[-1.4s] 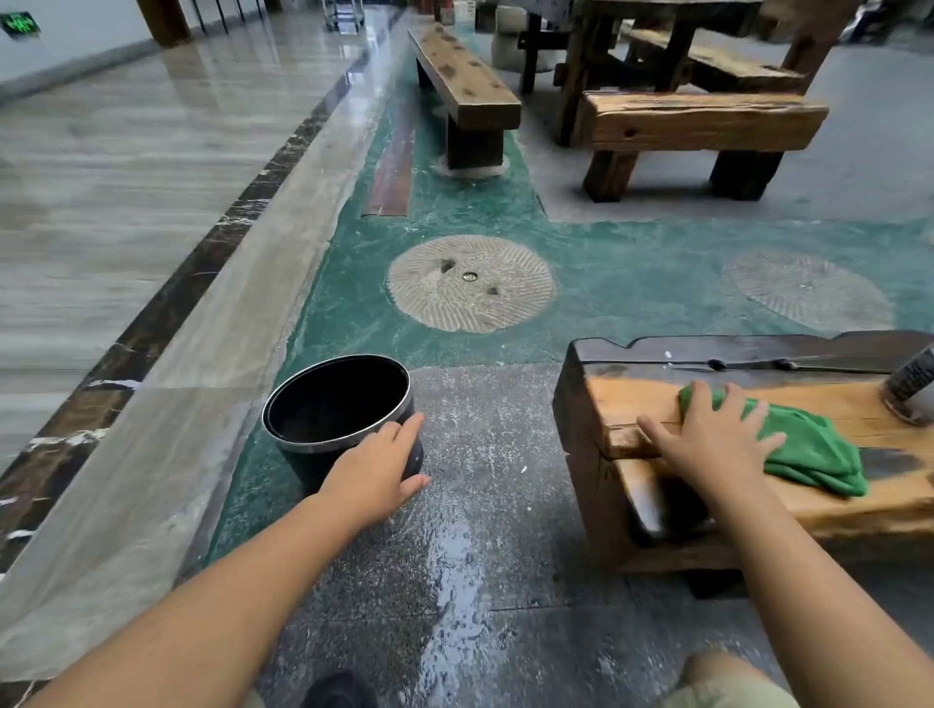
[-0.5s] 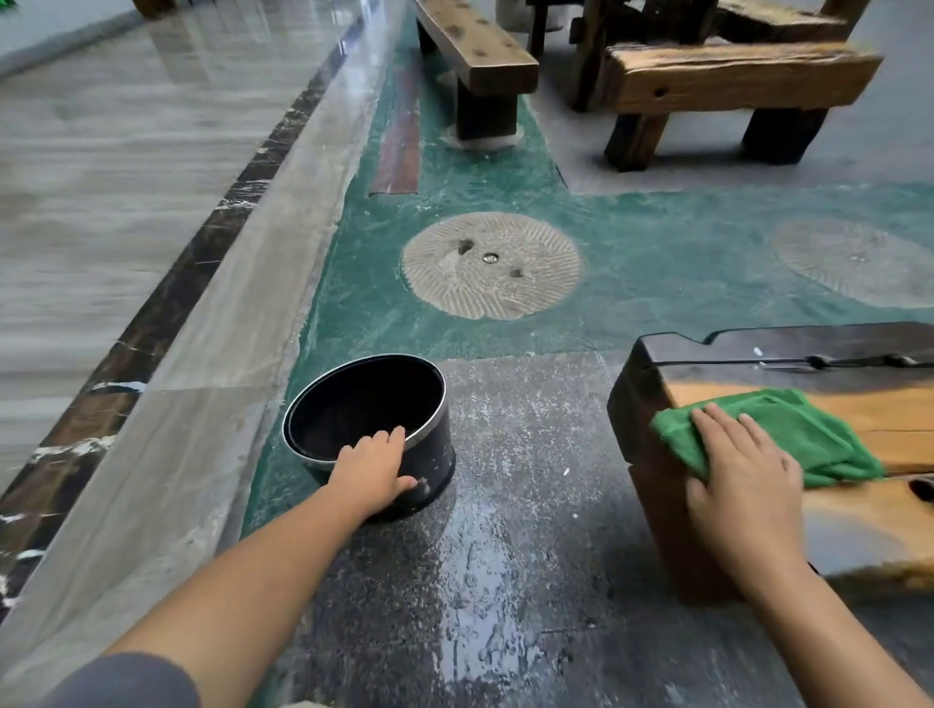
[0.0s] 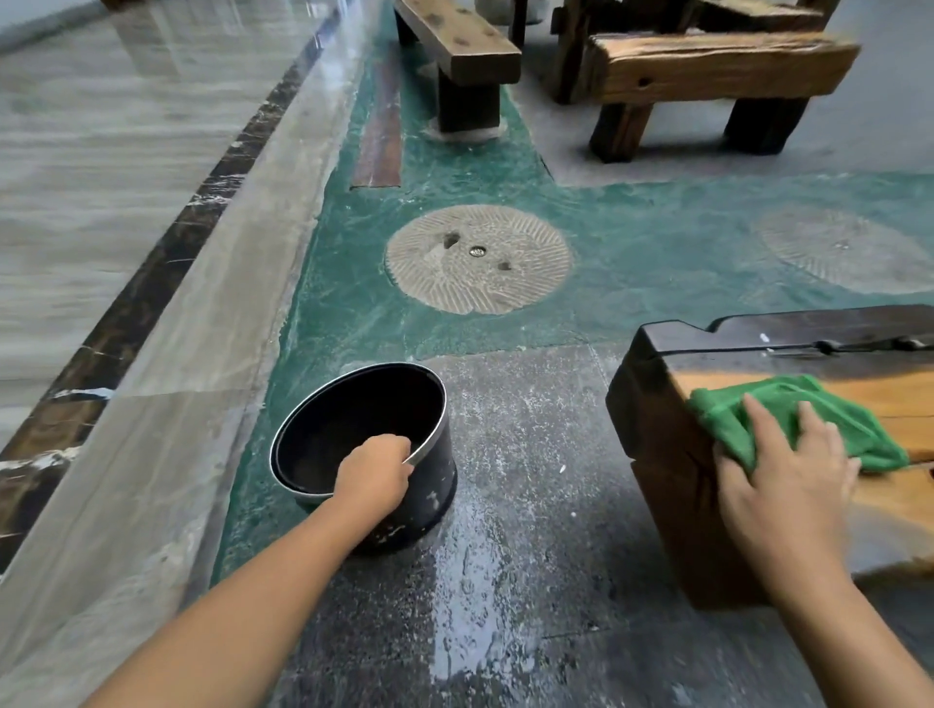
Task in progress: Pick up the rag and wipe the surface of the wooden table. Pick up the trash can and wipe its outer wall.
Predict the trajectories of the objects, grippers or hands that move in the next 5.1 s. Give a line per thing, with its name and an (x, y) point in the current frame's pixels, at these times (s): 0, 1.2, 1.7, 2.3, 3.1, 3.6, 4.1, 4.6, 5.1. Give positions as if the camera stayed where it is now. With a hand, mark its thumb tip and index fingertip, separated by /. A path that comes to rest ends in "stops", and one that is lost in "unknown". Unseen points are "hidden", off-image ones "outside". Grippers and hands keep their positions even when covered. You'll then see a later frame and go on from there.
green rag: (795, 420) (431, 358) (384, 448) (380, 487) (394, 473) (454, 440) (455, 480) (463, 543) (469, 479)
black trash can with metal rim: (369, 455) (396, 516) (394, 514) (389, 494) (381, 500) (393, 496) (397, 492) (406, 488) (400, 495)
left hand: (408, 463)/(396, 470) (380, 437)/(368, 464) (337, 435)/(333, 458) (332, 434)/(327, 451) (324, 433)/(319, 458) (336, 438)/(331, 462) (340, 420)/(335, 440) (351, 413)/(346, 434) (347, 426)/(337, 450)
right hand: (726, 471)/(749, 414) (436, 331)/(429, 337) (391, 407)/(389, 407) (346, 465)/(366, 424) (360, 453)/(370, 418) (415, 419)/(419, 434) (426, 472)/(433, 430) (435, 587)/(448, 530) (447, 435)/(444, 422)

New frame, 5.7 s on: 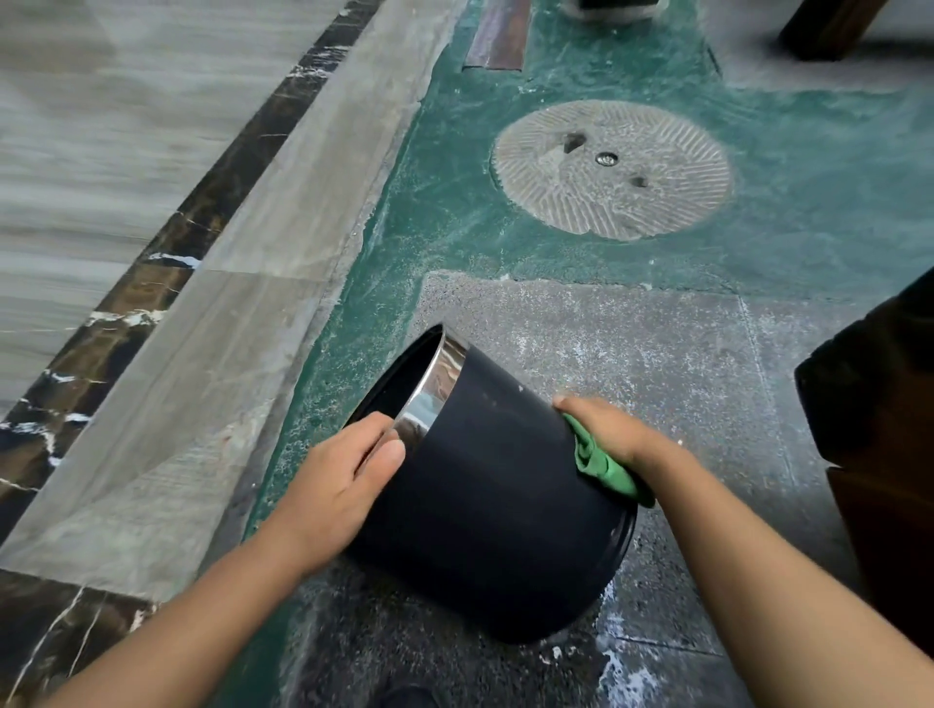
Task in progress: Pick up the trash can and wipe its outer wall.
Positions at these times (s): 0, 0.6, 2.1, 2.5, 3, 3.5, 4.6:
green rag: (601, 460) (522, 641) outside (539, 625) (391, 613) (457, 638) (570, 494)
black trash can with metal rim: (489, 486) (412, 603) (410, 699) outside outside outside (475, 458)
left hand: (403, 441)/(397, 463) (373, 433)/(384, 465) (321, 600)/(338, 583) (306, 661)/(334, 609) (293, 645)/(314, 614) (296, 645)/(320, 613) (534, 488)/(511, 495)
right hand: (554, 401)/(541, 428) (499, 601)/(513, 528) outside/(510, 651) (491, 557)/(481, 572) (347, 543)/(370, 506) (422, 564)/(426, 532) (591, 442)/(570, 411)

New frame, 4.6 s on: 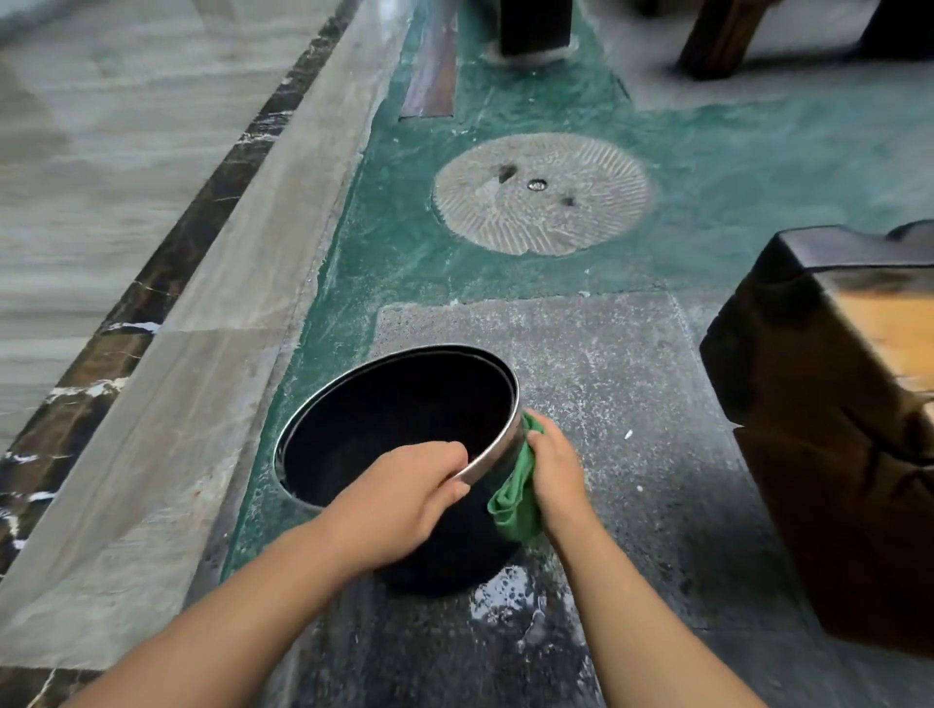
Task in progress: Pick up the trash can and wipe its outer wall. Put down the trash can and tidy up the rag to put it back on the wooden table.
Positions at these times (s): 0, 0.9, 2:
green rag: (517, 489) (490, 430) (712, 329)
black trash can with metal rim: (416, 464) (380, 451) (380, 451)
left hand: (466, 481)/(445, 491) (497, 374)/(486, 354) (601, 319)/(564, 281)
right hand: (530, 438)/(508, 413) (520, 376)/(458, 369) (818, 323)/(788, 278)

